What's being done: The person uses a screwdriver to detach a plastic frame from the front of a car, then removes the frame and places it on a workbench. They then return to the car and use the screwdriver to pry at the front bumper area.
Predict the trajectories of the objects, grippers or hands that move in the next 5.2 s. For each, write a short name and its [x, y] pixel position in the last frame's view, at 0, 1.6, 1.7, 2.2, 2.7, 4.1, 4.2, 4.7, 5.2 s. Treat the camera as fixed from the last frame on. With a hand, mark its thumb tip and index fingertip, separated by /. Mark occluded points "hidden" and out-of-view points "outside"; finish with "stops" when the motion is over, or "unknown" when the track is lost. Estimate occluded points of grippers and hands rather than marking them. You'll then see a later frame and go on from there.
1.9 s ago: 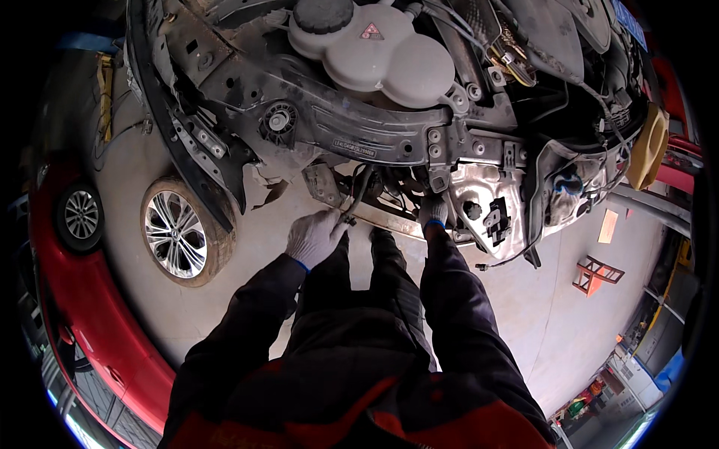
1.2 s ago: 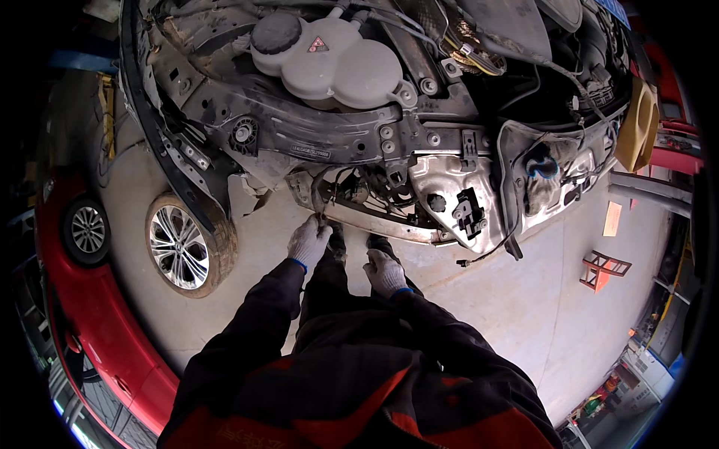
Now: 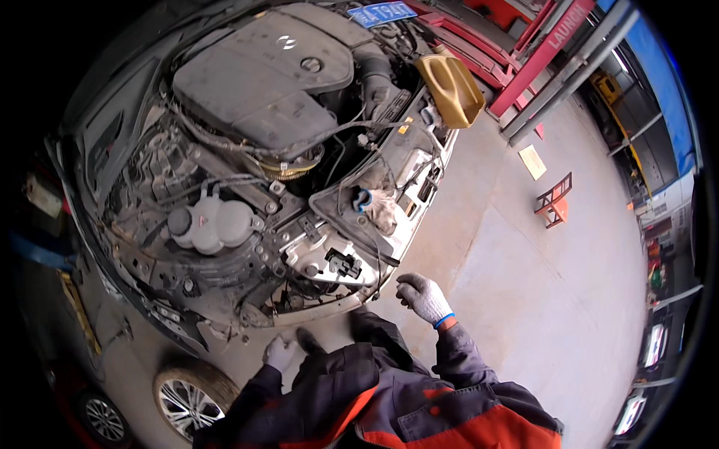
orange-and-black handled forked pry tool: hidden hidden hidden hidden hidden [404, 283] [408, 283] [432, 286] [415, 277]
left hand: [292, 343]/[286, 339] [423, 281]/[417, 277] [418, 267]/[413, 264] [449, 282]/[443, 280] [418, 335]/[410, 331] [372, 388]/[361, 393] [354, 381]/[343, 382] [340, 358]/[337, 354] [336, 319]/[335, 314]
right hand: [400, 286]/[399, 281] [426, 414]/[419, 414] [400, 410]/[393, 411] [438, 444]/outside [463, 422]/[458, 420] [421, 295]/[423, 289] [423, 298]/[425, 292] [428, 300]/[426, 299] [407, 283]/[404, 274]

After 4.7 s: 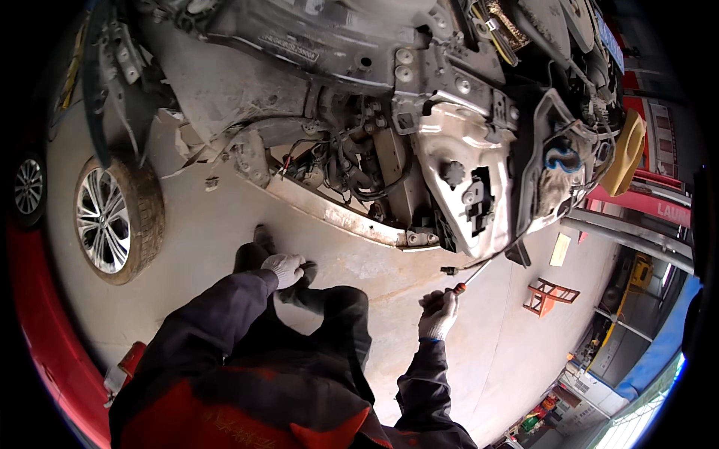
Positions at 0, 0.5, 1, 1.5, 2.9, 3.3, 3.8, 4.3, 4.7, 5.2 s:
orange-and-black handled forked pry tool: [465, 283] [475, 268] [471, 263] [473, 255] [469, 247] [472, 257] [474, 265] [473, 264] [474, 268] [479, 274]
left hand: [300, 272]/[299, 264] [320, 220]/[322, 213] [329, 244]/[337, 237] [316, 219]/[324, 191] [315, 211]/[315, 183] [338, 272]/[344, 259] [334, 251]/[335, 245] [323, 253]/[322, 246] [312, 258]/[311, 249] [311, 263]/[312, 253]
right hand: [451, 294]/[446, 289] [457, 263]/[462, 250] [458, 257]/[459, 247] [457, 246]/[458, 239] [445, 243]/[453, 236] [452, 252]/[457, 241] [454, 263]/[461, 248] [453, 264]/[459, 247] [456, 268]/[464, 251] [444, 261]/[468, 271]

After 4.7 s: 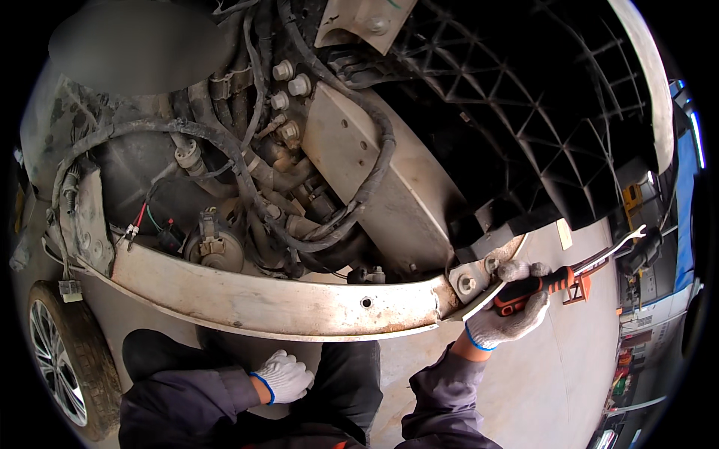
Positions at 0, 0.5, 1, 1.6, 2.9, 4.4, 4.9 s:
orange-and-black handled forked pry tool: [570, 274] [573, 280] [567, 276] [555, 270] [554, 263] [398, 304] [420, 357]
small connector with red and green wires: [146, 217] [146, 217] [146, 217] [146, 217] [146, 217] hidden [111, 50]
left hand: [302, 392]/[296, 380] [303, 399]/[298, 386] [300, 395]/[293, 383] [292, 387]/[289, 373] [314, 361]/[319, 344] [153, 192]/[144, 164] outside
right hand: [543, 296]/[537, 263] [514, 301]/[551, 291] [543, 296]/[533, 264] [521, 279]/[522, 263] [527, 275]/[517, 255] [377, 303]/[384, 289] [389, 365]/[403, 349]

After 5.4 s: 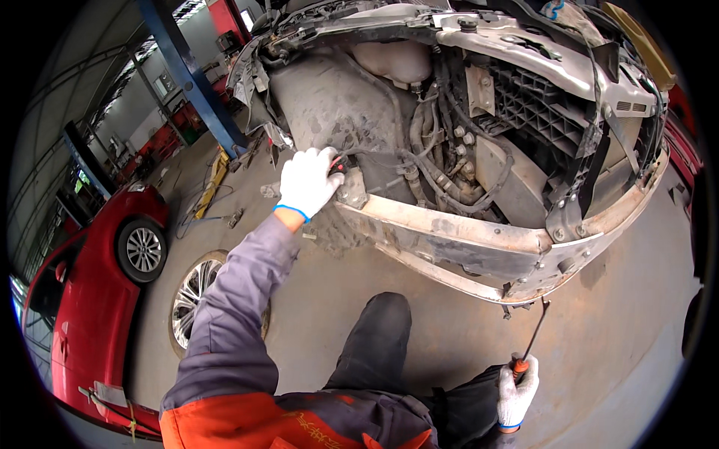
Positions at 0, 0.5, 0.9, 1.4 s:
orange-and-black handled forked pry tool: [527, 354] [530, 336] [542, 255] [512, 207]
small connector with red and green wires: [336, 165] [338, 85] [322, 158] hidden
left hand: [341, 174]/[331, 154] [337, 86]/[330, 64] [316, 175]/[320, 136] [370, 204]/[373, 191]
right hand: [506, 370]/[514, 361] [516, 357]/[524, 335] [547, 291]/[552, 253] [530, 219]/[529, 184]

